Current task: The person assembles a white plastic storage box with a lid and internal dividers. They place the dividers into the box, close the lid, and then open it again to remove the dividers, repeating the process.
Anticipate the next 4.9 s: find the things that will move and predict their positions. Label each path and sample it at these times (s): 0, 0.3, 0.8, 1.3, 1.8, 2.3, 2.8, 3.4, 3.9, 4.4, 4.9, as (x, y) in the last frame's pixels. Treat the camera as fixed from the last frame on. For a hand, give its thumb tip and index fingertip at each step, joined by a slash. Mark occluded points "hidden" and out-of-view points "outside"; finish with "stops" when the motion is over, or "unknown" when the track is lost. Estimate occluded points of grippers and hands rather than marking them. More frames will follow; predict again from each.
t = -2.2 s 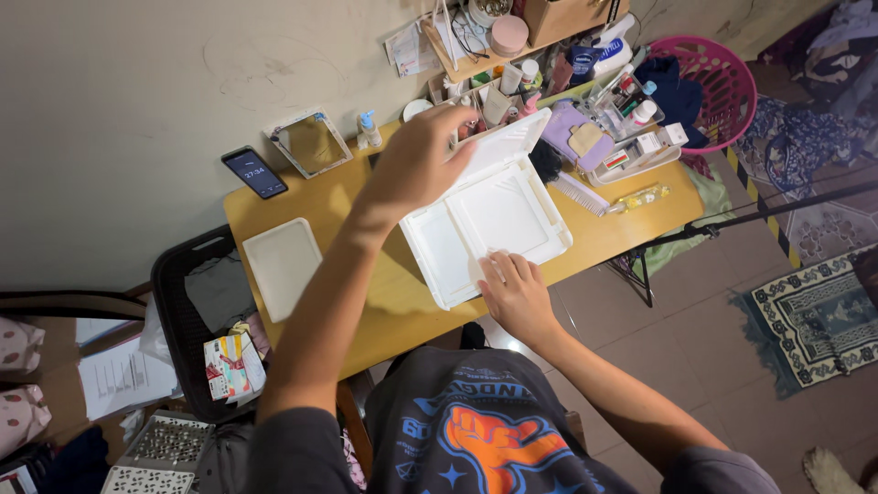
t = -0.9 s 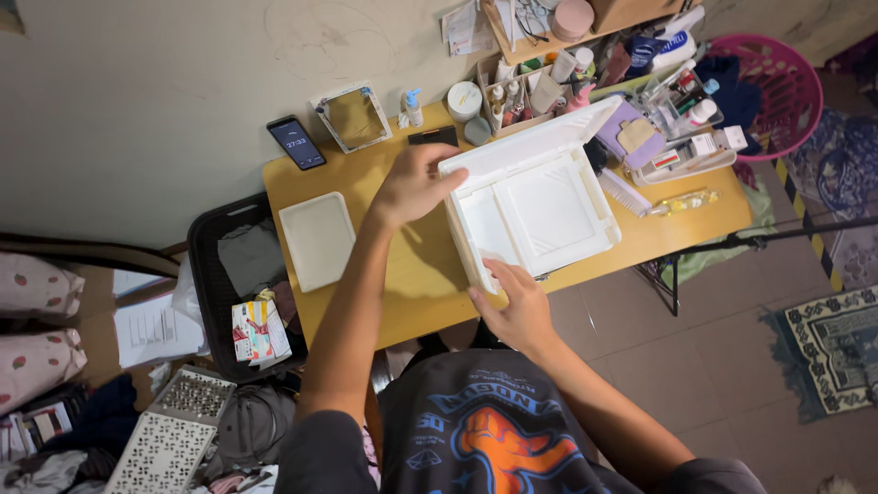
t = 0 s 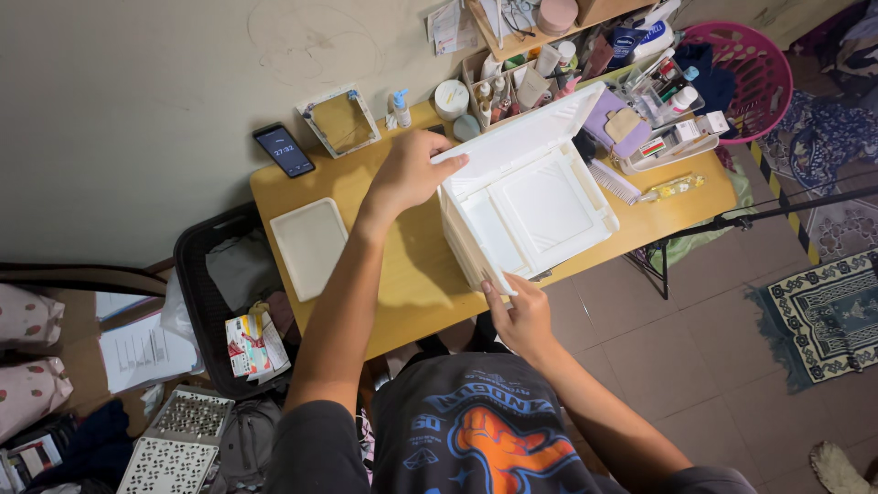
white plastic storage box with lid and brown doors: (527, 203) (523, 204) (523, 204) (529, 212) (524, 213) (524, 212) (519, 214) (506, 200) (502, 192) (505, 192) (510, 196)
left hand: (466, 161)/(451, 161) (465, 158)/(449, 163) (467, 160)/(453, 166) (460, 213)/(475, 190) (474, 263)/(481, 227) (477, 280)/(475, 236) (461, 237)/(432, 214) (443, 202)/(430, 178) (435, 184)/(424, 163) (410, 195)/(413, 192) (442, 185)/(424, 170)
right hand: (487, 285)/(487, 275) (508, 268)/(515, 267) (526, 262)/(564, 237) (535, 260)/(567, 233) (537, 261)/(586, 231) (535, 259)/(585, 229) (599, 205)/(610, 188) (579, 204)/(576, 193) (576, 201)/(575, 186) (611, 211)/(605, 227) (584, 199)/(594, 189)

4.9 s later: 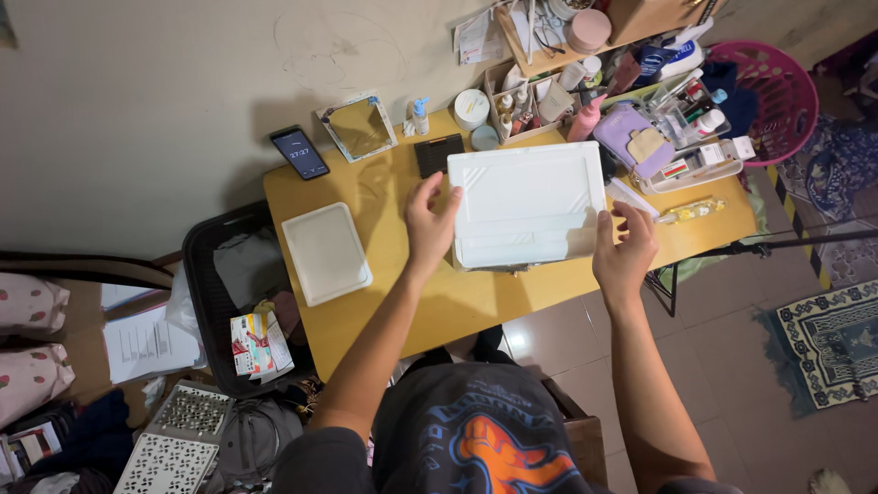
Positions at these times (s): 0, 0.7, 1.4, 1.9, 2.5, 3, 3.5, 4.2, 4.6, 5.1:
white plastic storage box with lid and brown doors: (527, 206) (514, 198) (508, 183) (507, 185) (507, 192) (513, 205) stops
left hand: (458, 191)/(440, 175) (458, 182)/(436, 156) (508, 177)/(497, 142) (522, 175)/(516, 142) (460, 185)/(443, 153) (441, 227)/(423, 193) (460, 208)/(440, 175) (451, 244)/(433, 214) (454, 256)/(425, 221) (461, 219)/(437, 191)
right hand: (603, 214)/(613, 203) (573, 192)/(591, 179) (567, 172)/(581, 161) (567, 172)/(578, 164) (595, 204)/(594, 193) (604, 254)/(591, 236) (595, 245)/(576, 231) (610, 242)/(590, 225) (584, 259)/(585, 226) (592, 235)/(574, 222)

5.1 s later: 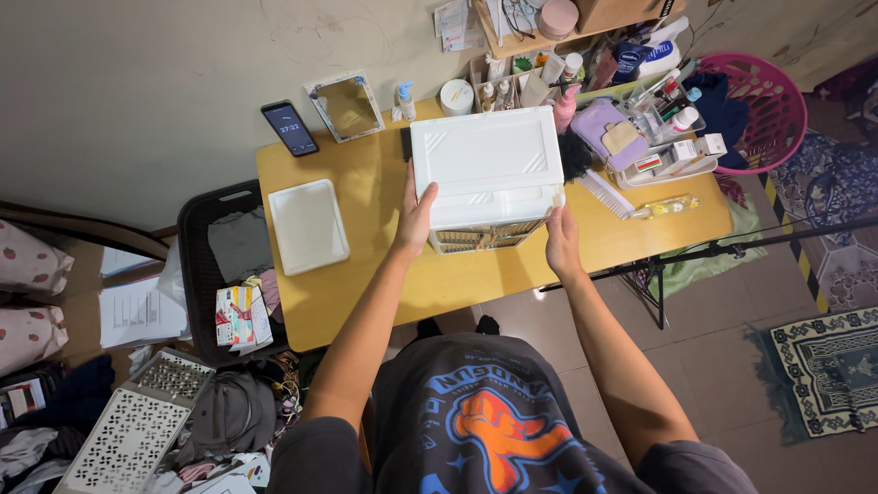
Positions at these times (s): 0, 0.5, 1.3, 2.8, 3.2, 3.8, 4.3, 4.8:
white plastic storage box with lid and brown doors: (487, 178) (485, 183) (507, 216) (500, 215) (500, 208) stops
left hand: (434, 184)/(416, 160) (415, 204)/(402, 191) (422, 263)/(444, 251) (413, 248)/(417, 249) (447, 219)/(442, 203) (471, 216)/(471, 212) (461, 184)/(459, 185) (468, 167)/(451, 164)
right hand: (558, 208)/(545, 198) (530, 148)/(537, 137) (429, 169)/(453, 170) (485, 191)/(498, 170) (495, 237)/(501, 227) (488, 223)/(490, 210) (500, 212)/(502, 201) (504, 187)/(507, 181)

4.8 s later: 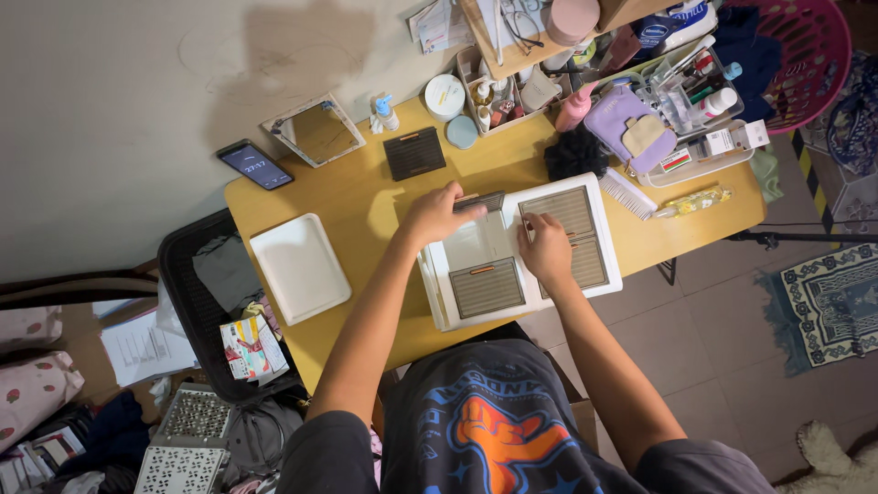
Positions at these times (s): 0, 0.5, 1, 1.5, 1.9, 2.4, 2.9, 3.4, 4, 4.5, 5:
left hand: (478, 210)/(457, 203) (494, 200)/(494, 200) (499, 206)/(495, 205) (493, 206)/(495, 206) (487, 210)/(491, 209) (488, 206)/(492, 205) (455, 241)/(435, 213) (452, 234)/(437, 214) (447, 234)/(430, 217) (453, 237)/(421, 216) (468, 269)/(422, 237)
right hand: (522, 227)/(524, 219) (505, 214)/(524, 189) (503, 213)/(520, 188) (506, 213)/(520, 188) (506, 214)/(519, 188) (506, 211)/(520, 184) (494, 207)/(505, 182) (492, 205)/(489, 194) (448, 229)/(448, 223) (457, 235)/(455, 229) (465, 269)/(443, 239)

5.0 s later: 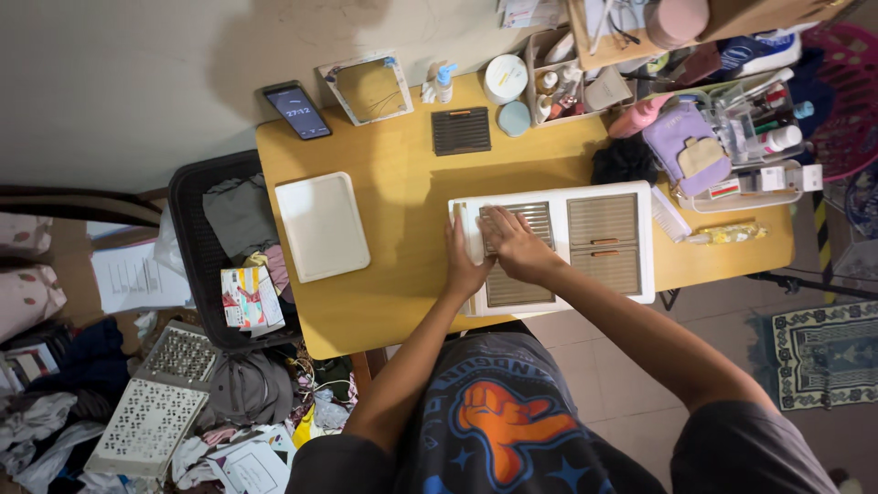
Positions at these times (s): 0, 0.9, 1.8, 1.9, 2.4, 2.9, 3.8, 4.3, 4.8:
white plastic storage box with lid and brown doors: (551, 248) (555, 250) (544, 207) (554, 207) (583, 219) (584, 225) (586, 236) (583, 243) (577, 244)
left hand: (496, 254)/(456, 213) (462, 280)/(483, 275) (463, 216)/(459, 189) (477, 219)/(467, 183) (508, 235)/(494, 190) (519, 243)/(494, 201) (505, 219)/(493, 183) (491, 215)/(512, 189) (492, 227)/(486, 177)
right hand: (497, 253)/(482, 219) (463, 209)/(477, 205) (656, 211)/(643, 186) (667, 227)/(654, 200) (670, 266)/(666, 237) (676, 271)/(668, 245) (495, 196)/(506, 184) (498, 195)/(507, 194) (514, 244)/(523, 209)

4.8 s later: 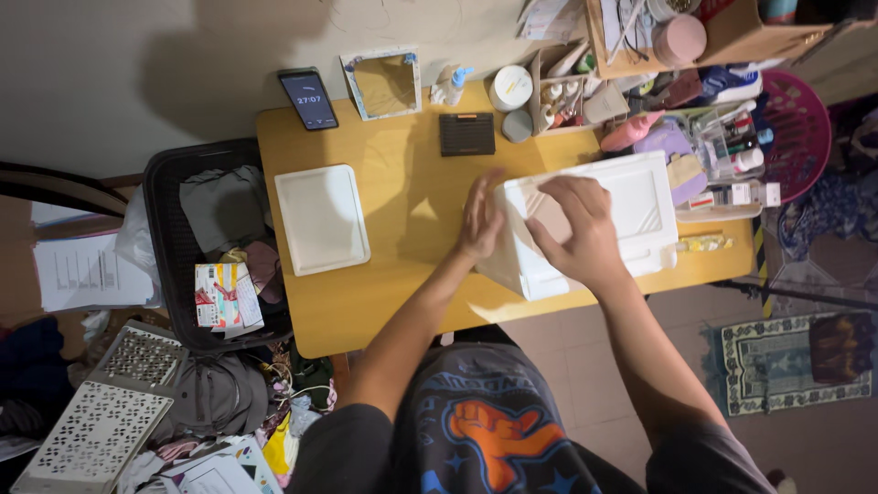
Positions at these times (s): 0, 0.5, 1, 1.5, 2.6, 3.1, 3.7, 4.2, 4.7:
white plastic storage box with lid and brown doors: (583, 228) (583, 225) (576, 227) (585, 221) (589, 231) (603, 235) (599, 232) (577, 256) (572, 257)
left hand: (502, 216)/(493, 174) (522, 295)/(493, 200) (534, 292)/(495, 202) (498, 205)/(502, 178) (492, 204)/(500, 201) (535, 194)/(527, 168) (586, 188)/(554, 190) (497, 193)/(477, 215) (468, 205)/(464, 227)
right hand: (531, 222)/(543, 187) (512, 294)/(553, 248) (505, 287)/(533, 238) (506, 188)/(518, 176) (494, 200)/(507, 197) (703, 266)/(716, 253) (672, 256)/(664, 234) (641, 240)/(647, 213) (610, 223)/(611, 195)

